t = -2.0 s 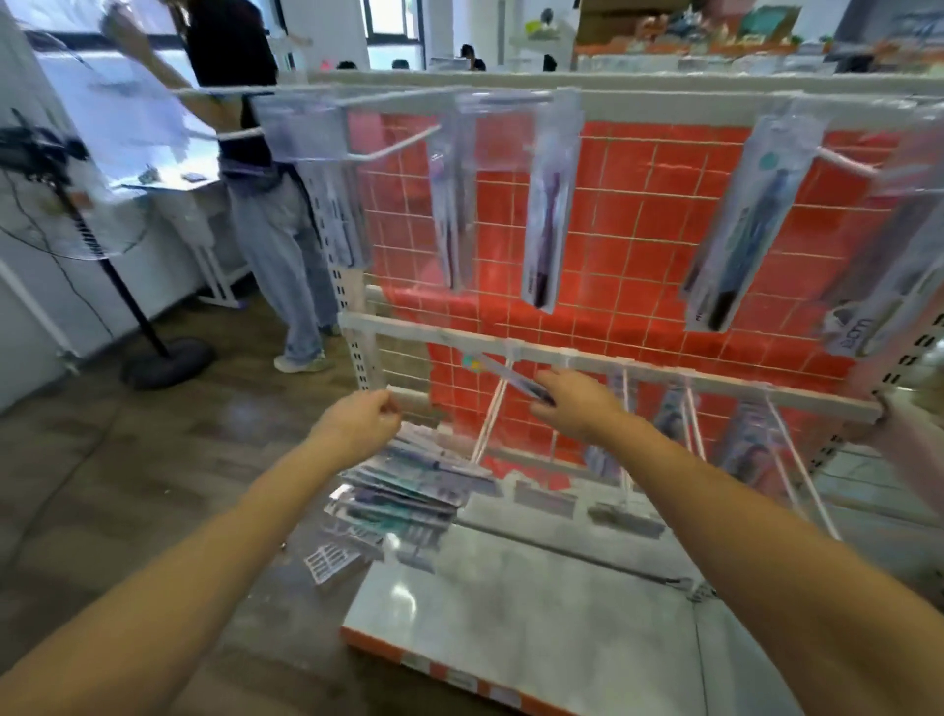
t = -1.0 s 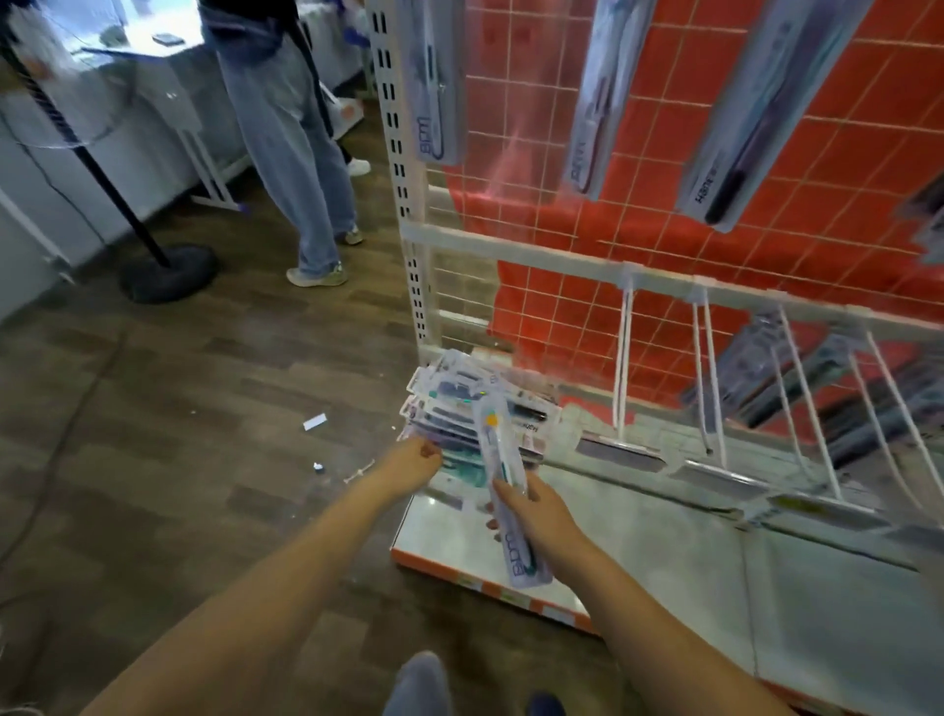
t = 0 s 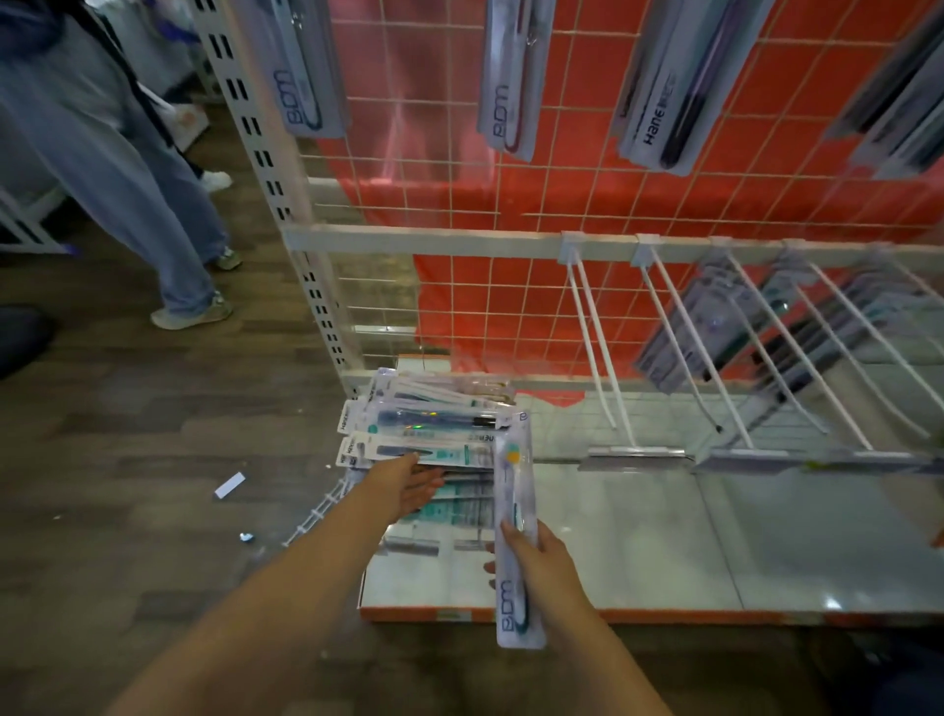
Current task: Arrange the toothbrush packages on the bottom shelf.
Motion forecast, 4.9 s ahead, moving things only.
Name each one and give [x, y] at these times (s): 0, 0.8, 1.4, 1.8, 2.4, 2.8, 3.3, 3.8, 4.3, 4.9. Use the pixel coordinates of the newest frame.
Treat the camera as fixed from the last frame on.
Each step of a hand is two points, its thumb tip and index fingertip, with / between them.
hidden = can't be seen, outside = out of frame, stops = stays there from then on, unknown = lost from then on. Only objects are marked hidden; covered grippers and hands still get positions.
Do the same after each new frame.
BDM toothbrush package with multicolored bristles: [516, 528] [469, 515] [444, 415] [440, 359] [353, 257] [183, 43] outside outside outside outside
Hane blue toothbrush package: [420, 453] [345, 444] [299, 398] [299, 346] [205, 255] [101, 233] [81, 259] [138, 313] [202, 313] [344, 267]
left hand: [421, 455]/[435, 463] [326, 423]/[331, 421] [298, 354]/[316, 363] [332, 303]/[346, 320] [204, 185]/[244, 188] [94, 172]/[146, 185] [45, 184]/[124, 197] [134, 252]/[168, 266] [207, 261]/[236, 277] [354, 217]/[386, 235]
right hand: [501, 515]/[497, 518] [448, 509]/[443, 498] [421, 416]/[409, 416] [418, 362]/[423, 322] [317, 247]/[326, 224] [133, 67]/[135, 51] outside outside outside [451, 117]/[426, 155]

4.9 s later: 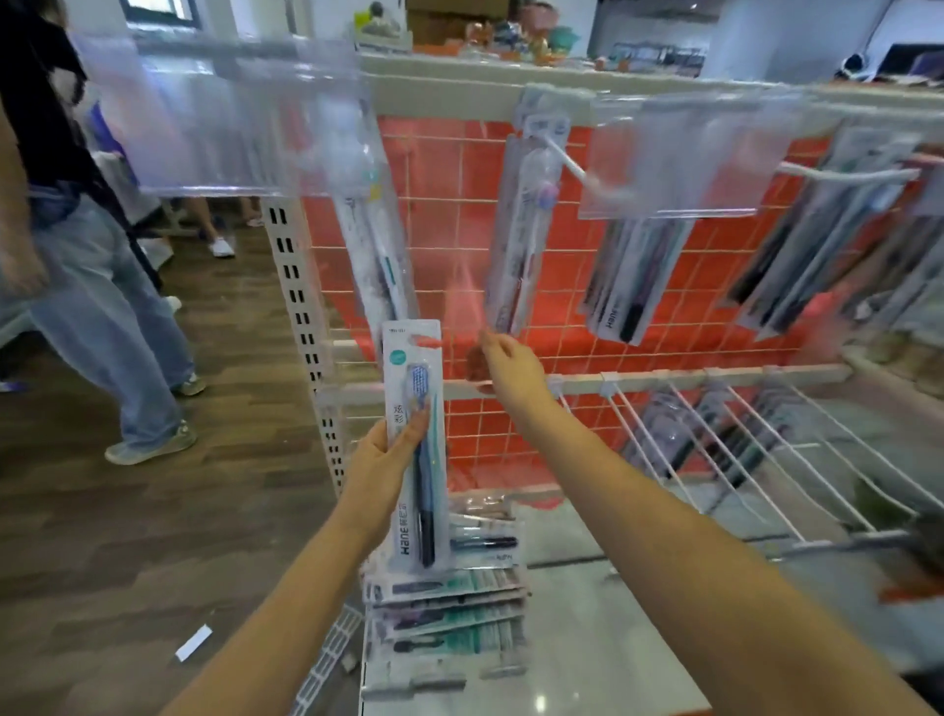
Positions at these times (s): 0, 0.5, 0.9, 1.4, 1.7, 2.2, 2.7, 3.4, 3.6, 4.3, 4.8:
Hane blue toothbrush package: [417, 446] [577, 467] [756, 490] outside outside outside [877, 260] [835, 250] stops
left hand: [428, 412]/[443, 416] [594, 426]/[594, 434] [774, 435]/[773, 458] outside outside outside [897, 230]/[894, 255] [804, 295]/[795, 329] [762, 355]/[733, 368] [579, 479]/[545, 468] [445, 566]/[426, 560]
right hand: [481, 328]/[465, 353] [668, 410]/[656, 434] [834, 433]/[810, 450] outside outside [898, 361]/[899, 375] [850, 349]/[835, 361] [804, 366]/[791, 377] [773, 393]/[768, 403] [625, 454]/[610, 444] [489, 536]/[476, 515]

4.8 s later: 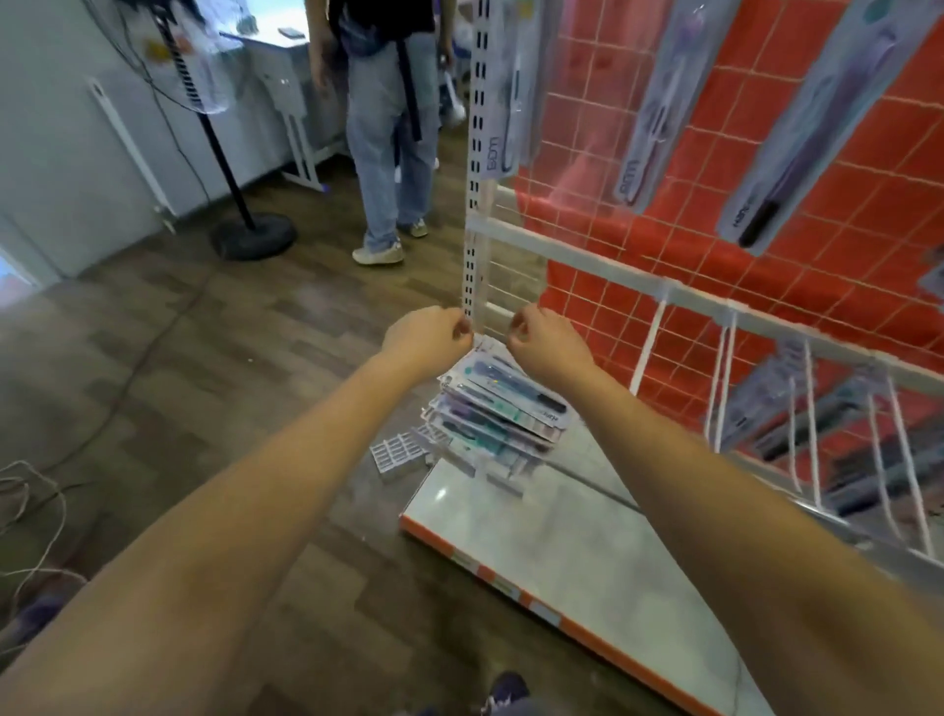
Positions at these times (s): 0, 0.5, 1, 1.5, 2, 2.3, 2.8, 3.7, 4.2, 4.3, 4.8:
Hane blue toothbrush package: [494, 404] [494, 404] [494, 404] [492, 408] [488, 404] [478, 399] [462, 395] [516, 315] [600, 327] [628, 335] [796, 380]
Hane blue toothbrush package: [512, 388] [512, 388] [512, 388] [507, 383] [504, 378] [501, 366] [501, 383] [555, 318] [650, 360] [688, 369] [926, 439]
left hand: [470, 330]/[464, 328] [441, 390]/[438, 393] [458, 402]/[458, 412] [475, 392]/[474, 404] [471, 385]/[479, 397] [461, 381]/[463, 387] [457, 361]/[463, 370] [517, 270]/[520, 273] [621, 283]/[618, 281] [658, 293]/[655, 289] [906, 351]/[899, 341]
right hand: [510, 329]/[513, 320] [467, 385]/[477, 366] [501, 396]/[510, 383] [521, 396]/[529, 376] [521, 395]/[524, 380] [515, 385]/[516, 375] [492, 391]/[502, 381] [544, 315]/[551, 299] [657, 326]/[654, 318] [695, 333]/[689, 329] [938, 401]/[932, 390]

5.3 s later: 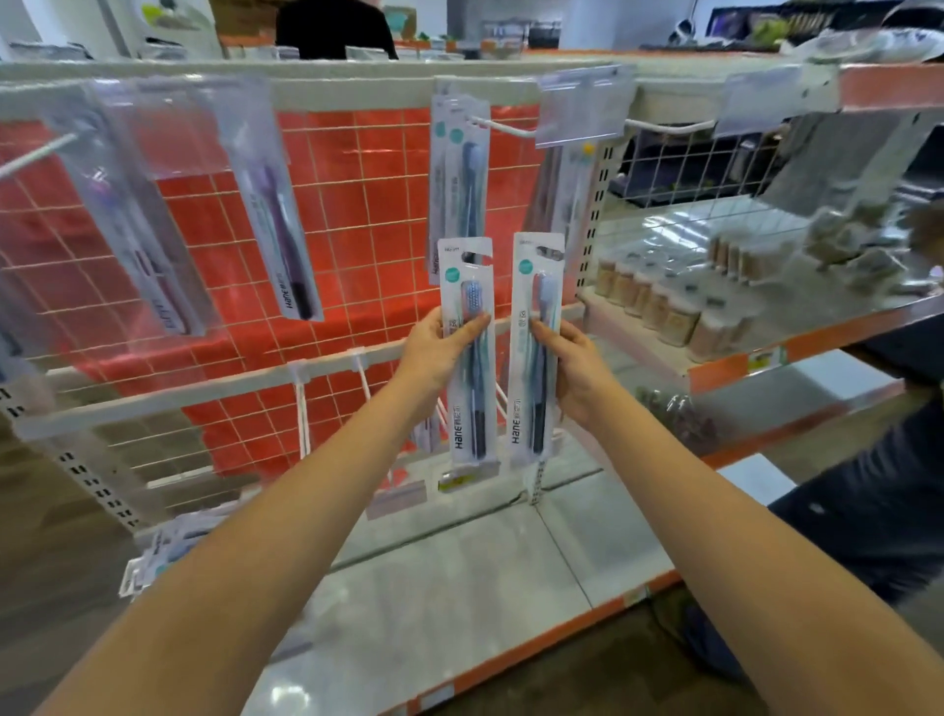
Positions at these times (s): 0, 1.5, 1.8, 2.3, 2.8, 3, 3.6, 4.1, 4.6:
Hane blue toothbrush package: [469, 351] [725, 242] [645, 231] [568, 192] [533, 189] [523, 192] [521, 215] hidden hidden
Hane blue toothbrush package: [534, 348] [552, 279] [553, 291] [557, 296] [557, 295] [562, 286] [539, 265] [490, 242] [467, 213]
left hand: [491, 316]/[484, 307] [563, 212]/[564, 208] [537, 201]/[520, 196] [502, 178]/[496, 180] [485, 178]/[473, 186] [474, 221]/[454, 230] [459, 312]/[439, 312] [434, 336]/[422, 334] [417, 344]/[408, 344]
right hand: [524, 326]/[517, 324] [564, 266]/[552, 265] [566, 275]/[550, 274] [566, 275]/[548, 279] [567, 274]/[549, 275] [571, 265]/[556, 266] [563, 253]/[547, 250] [504, 223]/[495, 240] [474, 199]/[470, 211]

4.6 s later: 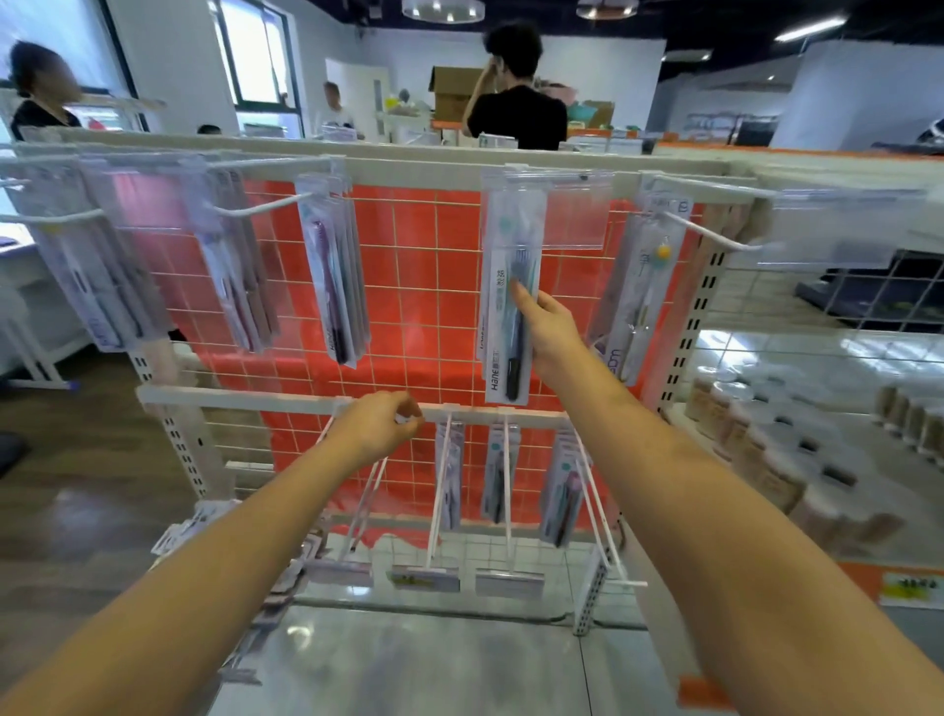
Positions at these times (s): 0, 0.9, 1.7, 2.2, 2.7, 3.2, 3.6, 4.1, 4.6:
Hane blue toothbrush package: hidden hidden [207, 540] [207, 540] [207, 540] [209, 538] [207, 529] [217, 510] [190, 563]
left hand: [421, 415]/[417, 412] [368, 460]/[365, 458] [109, 540]/[115, 539] [138, 629]/[135, 635] [190, 568]/[195, 580] [196, 560]/[199, 557] [204, 546]/[202, 551] [186, 529]/[197, 532] [172, 533]/[191, 533]
right hand: [504, 284]/[499, 295] [452, 447]/[458, 443] [136, 547]/[155, 517] [171, 619]/[183, 592] [230, 557]/[247, 521] [240, 561]/[252, 528] [230, 557]/[255, 525] [234, 535]/[267, 517] [215, 564]/[239, 549]

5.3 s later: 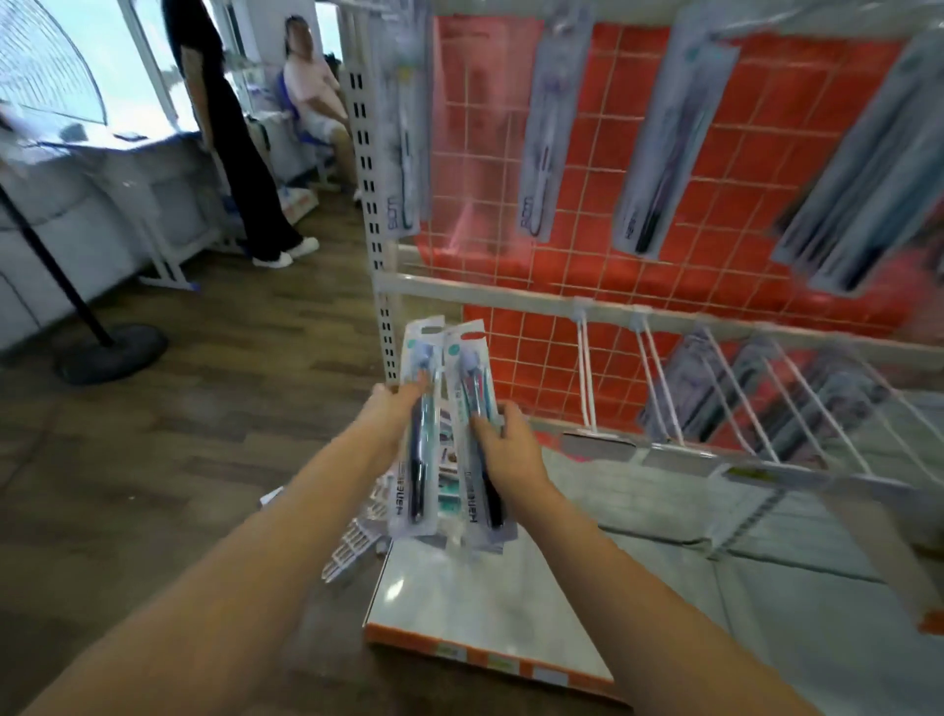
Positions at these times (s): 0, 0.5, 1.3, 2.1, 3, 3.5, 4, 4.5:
Hane blue toothbrush package: [419, 428] [458, 364] [602, 325] [895, 354] outside outside [931, 176] [922, 173]
Hane blue toothbrush package: [479, 435] [543, 360] [685, 323] outside outside outside outside outside
left hand: [431, 376]/[426, 393] [475, 321]/[474, 336] [630, 293]/[640, 284] outside/[943, 308] outside outside outside outside/[918, 160]
right hand: [473, 412]/[475, 407] [533, 339]/[521, 339] [686, 294]/[670, 299] outside outside outside outside outside

